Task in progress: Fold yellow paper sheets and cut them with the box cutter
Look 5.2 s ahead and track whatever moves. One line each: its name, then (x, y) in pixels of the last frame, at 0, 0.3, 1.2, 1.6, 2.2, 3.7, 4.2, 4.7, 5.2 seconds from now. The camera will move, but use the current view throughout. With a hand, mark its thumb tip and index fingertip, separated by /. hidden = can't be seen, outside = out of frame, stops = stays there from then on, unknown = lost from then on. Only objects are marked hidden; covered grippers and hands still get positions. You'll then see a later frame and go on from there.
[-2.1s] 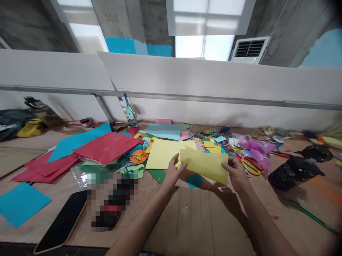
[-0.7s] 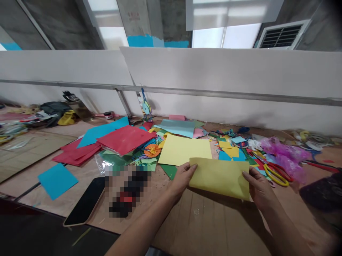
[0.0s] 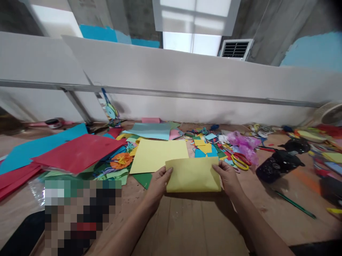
yellow paper sheet: (193, 175) (193, 176) (191, 209) (193, 214) (193, 215) (194, 210) (192, 208) (191, 212) (193, 212)
right hand: (212, 165)/(215, 168) (213, 164)/(216, 168) (209, 189)/(215, 197) (207, 195)/(214, 202) (208, 195)/(214, 203) (212, 195)/(214, 196) outside/(172, 242) (238, 241)/(229, 226) (208, 190)/(209, 189)

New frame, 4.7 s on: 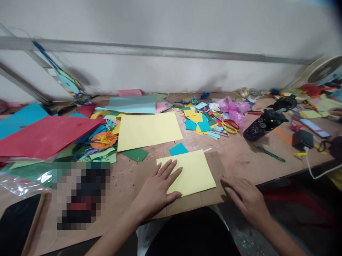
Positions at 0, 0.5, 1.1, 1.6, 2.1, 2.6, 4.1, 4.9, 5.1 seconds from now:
yellow paper sheet: (186, 174) (187, 173) (187, 149) (187, 151) (184, 142) (190, 156) (190, 164) (190, 165) (192, 162)
left hand: (180, 192)/(182, 168) (180, 194)/(180, 167) (173, 146)/(173, 145) (172, 149)/(172, 147) (169, 146)/(168, 145) (176, 169)/(171, 150) (174, 156)/(175, 148) (176, 152)/(179, 148) (175, 159)/(176, 158)
right hand: (226, 186)/(218, 178) (200, 154)/(201, 153) (210, 134)/(211, 136) (208, 138)/(209, 141) (200, 148)/(198, 141) unknown

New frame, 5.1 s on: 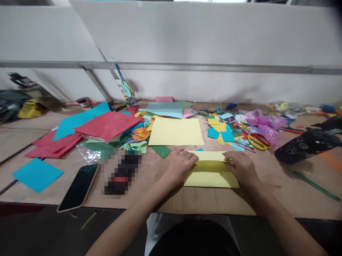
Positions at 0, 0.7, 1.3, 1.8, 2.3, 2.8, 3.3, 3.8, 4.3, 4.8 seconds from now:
left hand: (195, 162)/(196, 162) (187, 177)/(196, 171) (190, 185)/(200, 179) (188, 186)/(198, 180) (194, 195)/(198, 181) (203, 187)/(202, 183) (205, 193)/(212, 179) (206, 197)/(215, 185) (207, 200)/(216, 188) (208, 203)/(217, 187)
right hand: (228, 160)/(226, 163) (235, 175)/(229, 177) (235, 179)/(231, 182) (237, 181)/(230, 182) (237, 182)/(229, 182) (237, 182)/(229, 183) (240, 185)/(229, 182) (240, 190)/(232, 184) (223, 185)/(218, 173) (209, 198)/(209, 171)

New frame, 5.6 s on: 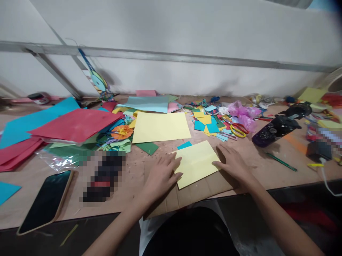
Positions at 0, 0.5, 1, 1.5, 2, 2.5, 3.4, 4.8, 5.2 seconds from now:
yellow paper sheet: (196, 164) (196, 161) (200, 159) (204, 178) (200, 171) (199, 167) stops
left hand: (179, 173)/(180, 161) (179, 171)/(177, 148) (178, 161)/(165, 137) (177, 184)/(188, 177) (172, 188)/(188, 178) (180, 181)/(188, 180) (179, 172)/(175, 177) (183, 177)/(197, 172) (196, 195)/(201, 174)
right hand: (214, 161)/(215, 148) (212, 157)/(208, 146) (219, 153)/(220, 152) (221, 173)/(219, 171) (223, 171)/(218, 173) (220, 171)/(215, 169) (217, 164)/(224, 170) stops

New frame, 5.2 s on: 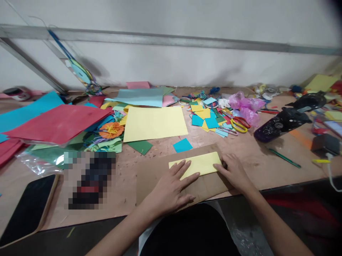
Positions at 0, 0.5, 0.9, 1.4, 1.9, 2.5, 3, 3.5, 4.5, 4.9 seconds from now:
green box cutter: (285, 158) (285, 158) (285, 158) (285, 158) (285, 158) (285, 158) (285, 158) (269, 158) (235, 158) (227, 160)
left hand: (193, 197)/(199, 174) (194, 198)/(199, 174) (195, 199)/(197, 174) (193, 198)/(197, 175) (186, 201)/(190, 175) (181, 197)/(188, 174) (185, 205)/(196, 184) unknown
right hand: (215, 162)/(223, 167) (217, 161)/(219, 159) (202, 193)/(196, 174) (215, 189)/(214, 168) (207, 190)/(201, 171) (227, 162)/(221, 152) (212, 133)/(211, 126) (269, 152)/(264, 146) (238, 160)/(229, 155) (230, 161)/(223, 156)

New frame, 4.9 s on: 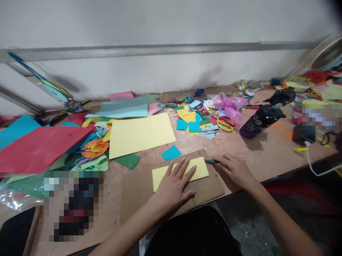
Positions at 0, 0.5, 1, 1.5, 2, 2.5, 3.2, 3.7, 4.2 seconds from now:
yellow paper sheet: (181, 174) (180, 174) (180, 173) (180, 174) (180, 174) (181, 173) (183, 171) (186, 167) (187, 168)
green box cutter: (215, 162) (219, 173) (220, 175) (220, 177) (218, 179) (211, 180) (210, 181) (206, 180) (198, 186)
left hand: (194, 191)/(196, 167) (201, 189)/(201, 166) (201, 190)/(202, 169) (201, 191)/(202, 169) (201, 191)/(202, 169) (202, 191)/(202, 168) (191, 179)/(197, 167) (192, 173)/(197, 161) (187, 173)/(193, 162)
right hand: (218, 163)/(211, 158) (221, 173)/(218, 174) (222, 176)/(219, 176) (222, 177)/(218, 177) (220, 179)/(216, 179) (214, 180)/(209, 179) (214, 182)/(208, 179) (210, 179)/(204, 177) (204, 185)/(199, 183)

